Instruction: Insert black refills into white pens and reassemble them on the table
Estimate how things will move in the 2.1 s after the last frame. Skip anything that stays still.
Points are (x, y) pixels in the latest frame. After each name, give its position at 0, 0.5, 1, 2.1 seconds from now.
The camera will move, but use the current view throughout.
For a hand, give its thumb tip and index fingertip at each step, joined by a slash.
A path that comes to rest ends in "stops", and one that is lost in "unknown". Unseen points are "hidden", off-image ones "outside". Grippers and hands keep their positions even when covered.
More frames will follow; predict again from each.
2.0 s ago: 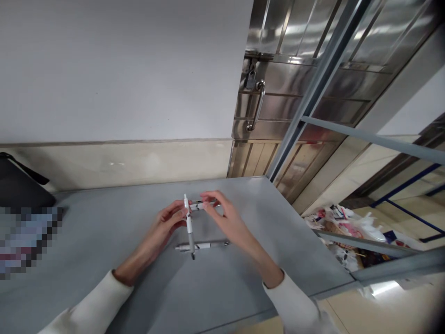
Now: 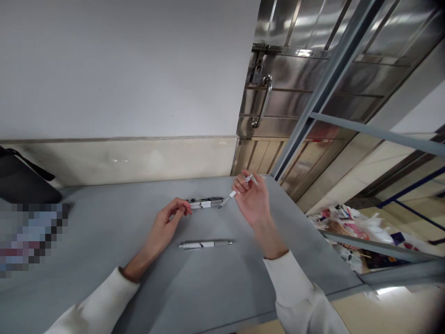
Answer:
white pen with grey grip: (235, 192) (234, 192) (234, 192) (226, 195)
right hand: (251, 172)/(248, 175) (249, 173)/(248, 175) (249, 172)/(248, 175) (225, 183)/(222, 182)

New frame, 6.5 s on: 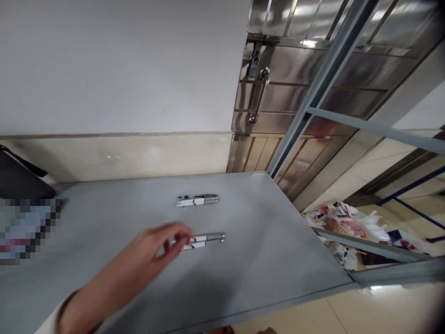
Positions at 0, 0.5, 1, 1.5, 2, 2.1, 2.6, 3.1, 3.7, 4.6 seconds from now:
left hand: (186, 251)/(190, 253) (197, 208)/(200, 204) (196, 210)/(198, 209) (195, 207)/(200, 204) (197, 208)/(203, 204) (196, 206)/(201, 203) (191, 203)/(194, 208) (190, 203)/(195, 205) (189, 201)/(193, 204) (192, 203)/(195, 208)

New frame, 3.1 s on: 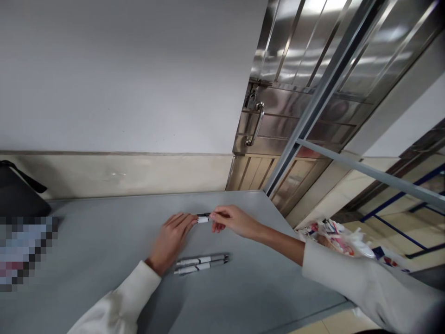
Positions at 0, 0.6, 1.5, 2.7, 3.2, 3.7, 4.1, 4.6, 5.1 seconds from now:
white pen with grey grip: (202, 220) (200, 220) (203, 222) (196, 217) (198, 218) (194, 214) stops
black pen refill: hidden hidden hidden (213, 211) (215, 215) (221, 210) (228, 208) (227, 211) (229, 207)
grey pen grip section: hidden (216, 216) (220, 218) hidden hidden (239, 210) (248, 208) (245, 210) hidden
left hand: (196, 223)/(200, 224) (195, 220)/(197, 223) (198, 222)/(199, 227) (195, 219)/(198, 216) stops
right hand: (208, 216)/(211, 224) (204, 218)/(204, 219) (208, 220)/(210, 222) (224, 205)/(221, 207) (225, 208)/(223, 213) (225, 209)/(226, 219) (234, 209)/(234, 211) (233, 211)/(232, 214) (237, 202)/(238, 217)

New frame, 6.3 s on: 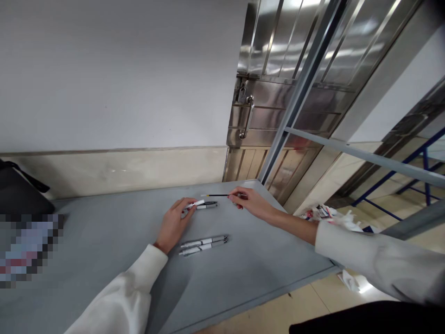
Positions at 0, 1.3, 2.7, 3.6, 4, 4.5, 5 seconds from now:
black pen refill: (220, 195) (223, 194) (222, 198) (216, 204) (215, 200) stops
grey pen grip section: (241, 196) (240, 202) (240, 203) (230, 210) (235, 202) hidden hidden
left hand: (195, 206)/(198, 204) (192, 203)/(197, 203) (192, 203)/(196, 210) (202, 210)/(207, 206) stops
right hand: (228, 196)/(230, 201) (231, 188)/(233, 205) (231, 188)/(233, 208) (221, 202)/(222, 210) (231, 195)/(227, 199) (231, 195)/(229, 194) (230, 194)/(229, 194)

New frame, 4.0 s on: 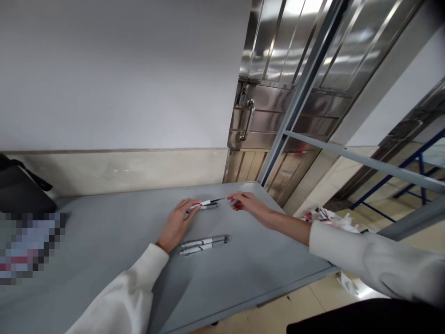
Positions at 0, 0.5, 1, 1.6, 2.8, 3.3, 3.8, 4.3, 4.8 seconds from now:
white pen with grey grip: (201, 205) (201, 206) (201, 206) (204, 207) (204, 206) (205, 207) (204, 206) (205, 207) (196, 213)
right hand: (231, 196)/(228, 200) (231, 195)/(229, 195) (231, 195)/(229, 195) (218, 203)/(218, 202) (217, 201)/(214, 203) (216, 198)/(214, 203) (217, 199)/(214, 201) (214, 201)/(213, 203) (205, 206)/(203, 204)

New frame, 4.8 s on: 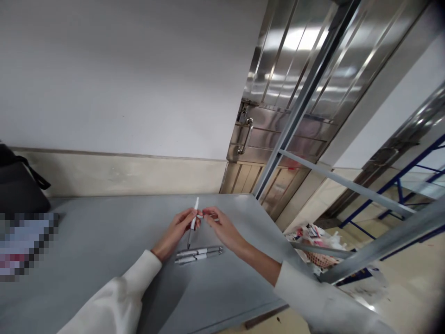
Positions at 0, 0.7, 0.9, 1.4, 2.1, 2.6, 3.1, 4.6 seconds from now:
white pen with grey grip: (193, 222) (219, 199) (223, 200) (226, 203) (227, 204) (228, 201) (200, 212) (199, 244)
left hand: (198, 210)/(201, 220) (188, 207)/(195, 217) (186, 205)/(193, 216) (186, 205)/(190, 219) (186, 206)/(188, 220) (186, 206)/(190, 219) (198, 216)/(197, 207) (187, 243)/(186, 246)
right hand: (202, 215)/(201, 213) (226, 179)/(223, 192) (233, 182)/(233, 197) (237, 187)/(237, 195) (239, 188)/(238, 193) (240, 189)/(238, 192) (205, 212)/(203, 210) (208, 240)/(208, 244)

